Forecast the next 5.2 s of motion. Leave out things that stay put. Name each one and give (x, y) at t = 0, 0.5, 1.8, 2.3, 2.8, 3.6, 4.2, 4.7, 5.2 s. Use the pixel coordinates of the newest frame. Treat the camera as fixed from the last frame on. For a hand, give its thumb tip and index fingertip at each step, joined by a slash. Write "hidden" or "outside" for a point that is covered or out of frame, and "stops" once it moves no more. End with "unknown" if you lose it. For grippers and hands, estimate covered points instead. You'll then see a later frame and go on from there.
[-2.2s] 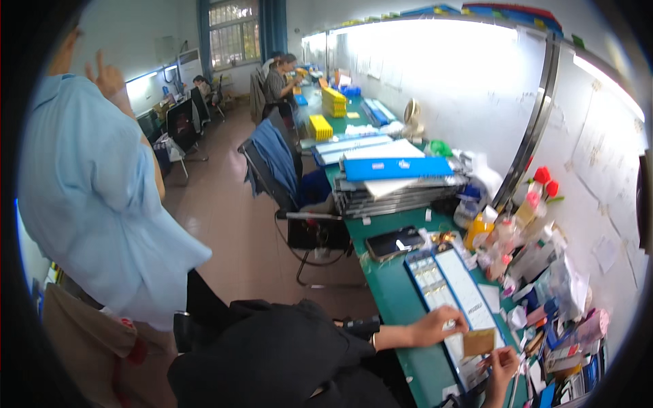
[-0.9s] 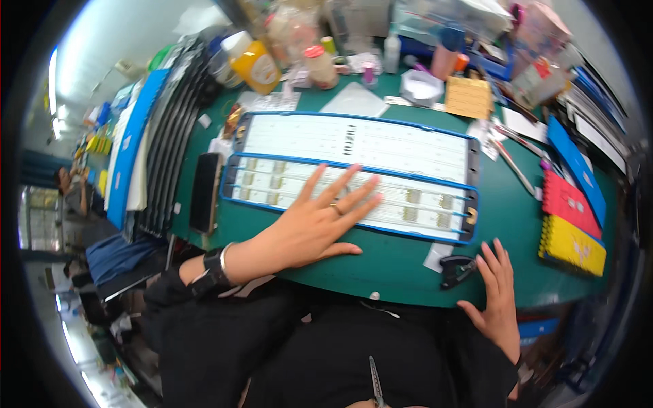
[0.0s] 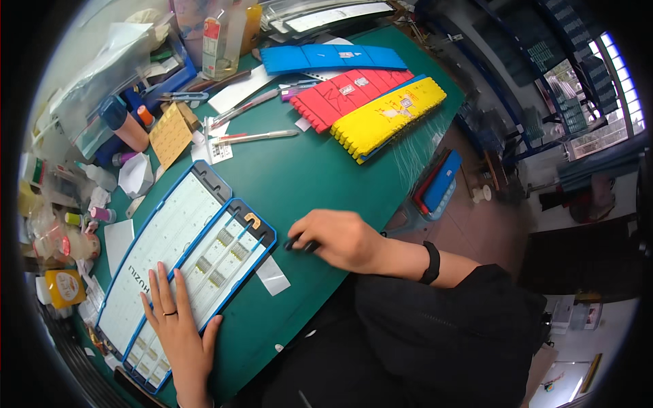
black-handled pliers: (302, 244) (442, 135) (533, 265) (525, 264) (534, 158) (213, 253) (210, 293) (210, 289) (213, 288)
blue HUZILI fishing rig case: (184, 267) (174, 270) (184, 300) stops
thin fishing line with hooks: hidden hidden (517, 265) hidden hidden (170, 290) (187, 314) (188, 310) (191, 308)
left hand: (218, 316)/(174, 272) (213, 316)/(171, 271) (415, 345)/(398, 261) (435, 288)/(436, 255) (306, 356)/(293, 345) (121, 383)/(138, 387) (127, 365)/(122, 361) (134, 364)/(119, 364) (136, 364)/(120, 365)
right hand: (310, 242)/(315, 237) (419, 119)/(424, 116) (522, 247)/(521, 233) (566, 257)/(549, 220) (532, 122)/(517, 126) (184, 236)/(198, 242) (196, 293)/(203, 297) (198, 289)/(206, 293) (202, 289)/(206, 292)

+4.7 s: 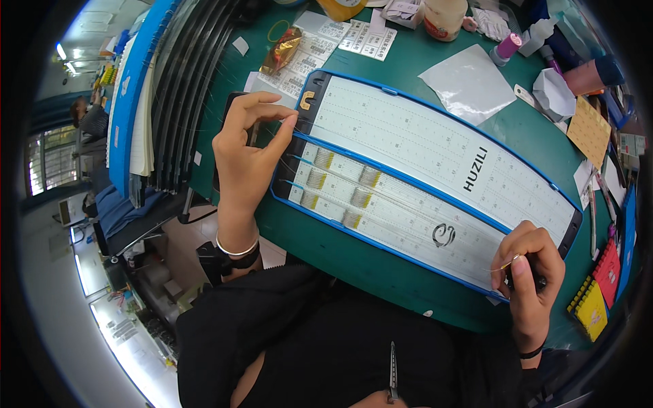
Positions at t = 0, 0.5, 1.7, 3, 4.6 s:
black-handled pliers: (524, 277) (525, 280) (590, 246) (556, 256) (558, 258)
thin fishing line with hooks: (506, 264) (506, 265) (526, 210) (520, 234) (521, 234)
left hand: (289, 121)/(275, 99) (292, 124)/(273, 101) (509, 207)/(523, 183) (482, 273)/(509, 231) (500, 249)/(519, 226)
right hand: (516, 256)/(509, 262) (513, 257)/(509, 261) (573, 227)/(588, 216) (549, 258)/(568, 265) (560, 260)/(573, 262)

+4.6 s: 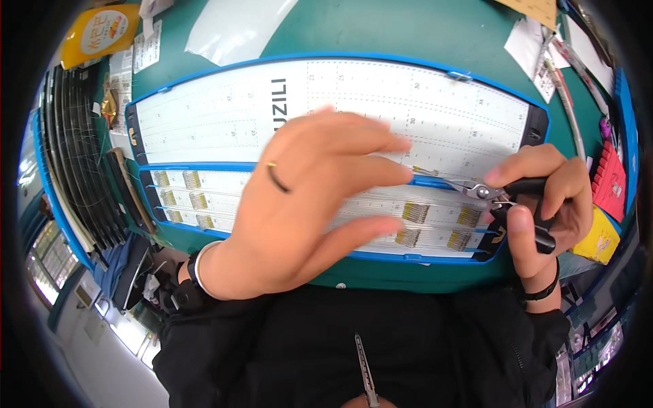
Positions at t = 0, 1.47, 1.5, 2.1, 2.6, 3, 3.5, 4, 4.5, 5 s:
black-handled pliers: (510, 201) (541, 217) (540, 217) (534, 212) stops
blue HUZILI fishing rig case: (337, 166) (337, 166) (337, 166) (350, 172) (353, 174) stops
thin fishing line with hooks: (425, 171) hidden hidden (475, 185) stops
left hand: (376, 210)/(393, 170) (436, 193)/(472, 198) (433, 191)/(469, 195) (433, 256)/(443, 179) (440, 258)/(443, 186) (438, 253)/(446, 186) (431, 251)/(437, 185) (432, 251)/(443, 185) (422, 241)/(432, 185) (433, 249)/(442, 188)
right hand: (512, 207)/(545, 204) (553, 234)/(566, 213) (552, 233)/(565, 213) (540, 215)/(561, 217) (541, 218)/(561, 223) (537, 219)/(560, 223) stops

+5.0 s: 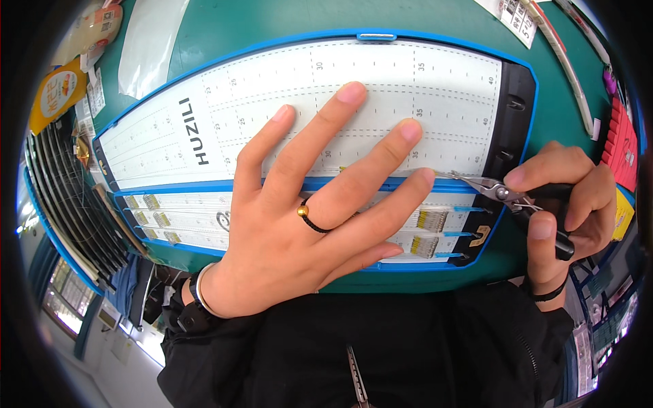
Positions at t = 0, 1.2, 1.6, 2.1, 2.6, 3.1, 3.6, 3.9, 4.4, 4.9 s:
black-handled pliers: (527, 202) (522, 204) (528, 201) (526, 206) (612, 327) (593, 236) (591, 238) (569, 361) hidden hidden
blue HUZILI fishing rig case: (304, 176) (304, 176) (304, 176) (304, 176) (304, 176) (304, 176) (286, 118) (301, 146) (285, 164) (285, 164)
thin fishing line with hooks: hidden hidden hidden hidden hidden hidden hidden (577, 338) hidden outside
left hand: (399, 254)/(405, 179) (407, 264)/(390, 172) (412, 266)/(391, 171) (403, 263)/(391, 168) (298, 195)/(285, 96) (250, 189)/(239, 153) (270, 233)/(262, 238) (290, 258)/(288, 269) outside outside/(194, 381)
right hand: (528, 221)/(566, 209) (521, 220)/(563, 218) (528, 212)/(571, 209) (528, 202)/(567, 211) unknown

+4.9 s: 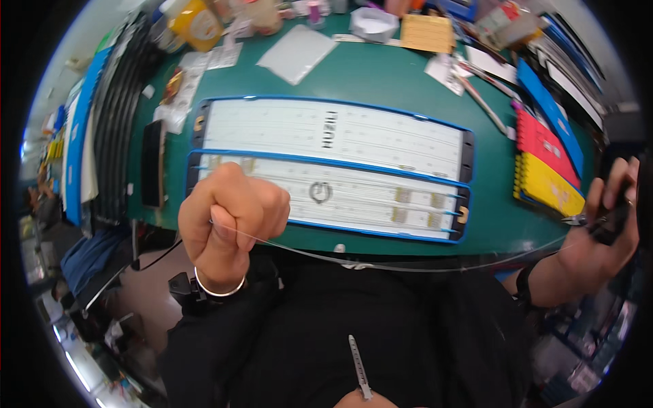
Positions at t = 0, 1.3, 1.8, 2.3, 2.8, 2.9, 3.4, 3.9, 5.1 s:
black-handled pliers: (606, 224) (445, 139) (442, 139) (429, 135) (407, 130) (408, 129) (412, 125) (434, 125) (440, 130)
thin fishing line with hooks: (408, 268) (390, 123) (382, 123) (359, 120) (353, 124) (352, 123) (355, 119) (377, 115) (387, 121)
left hand: (208, 228)/(248, 231) (212, 159)/(211, 151) (217, 155)/(213, 149) (181, 138)/(179, 130) (191, 138)/(189, 130) (191, 138)/(187, 129) (196, 138)/(182, 127) (191, 140)/(176, 130) (202, 141)/(199, 134)
right hand: (632, 203)/(623, 189) (423, 130)/(421, 134) (419, 128)/(416, 130) (400, 128)/(400, 129) (380, 125)/(382, 126) (381, 123)/(385, 125) (386, 119)/(388, 124) (405, 115)/(404, 121) (410, 121)/(406, 121)

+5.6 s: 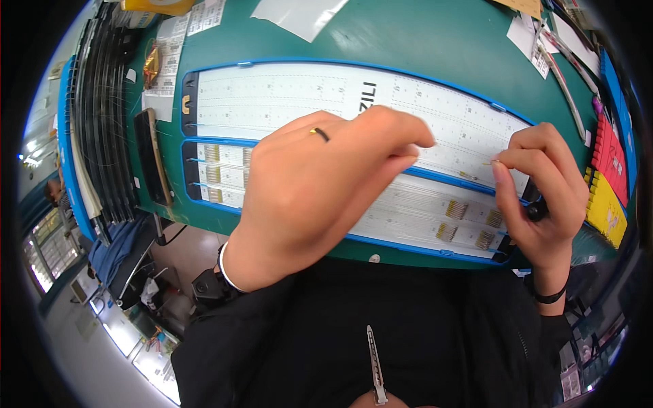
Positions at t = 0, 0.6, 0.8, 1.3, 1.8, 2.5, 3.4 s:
black-handled pliers: (537, 206) (560, 211) (557, 189) (522, 201) (529, 195) (519, 193) (513, 192)
thin fishing line with hooks: (490, 162) (455, 166) (458, 170) (466, 179) (472, 171) (462, 182) (452, 180)
left hand: (392, 160)/(409, 136) (441, 159)/(451, 128) (443, 164)/(453, 134) (445, 168)/(453, 143) (444, 197)/(460, 161) (434, 261)/(438, 183) (420, 255)/(431, 182)
right hand: (504, 167)/(512, 162) (570, 272)/(583, 208) (537, 188)/(581, 179) (507, 223)/(552, 203) (517, 203)/(550, 202) (529, 193)/(547, 203) (520, 198)/(543, 202)

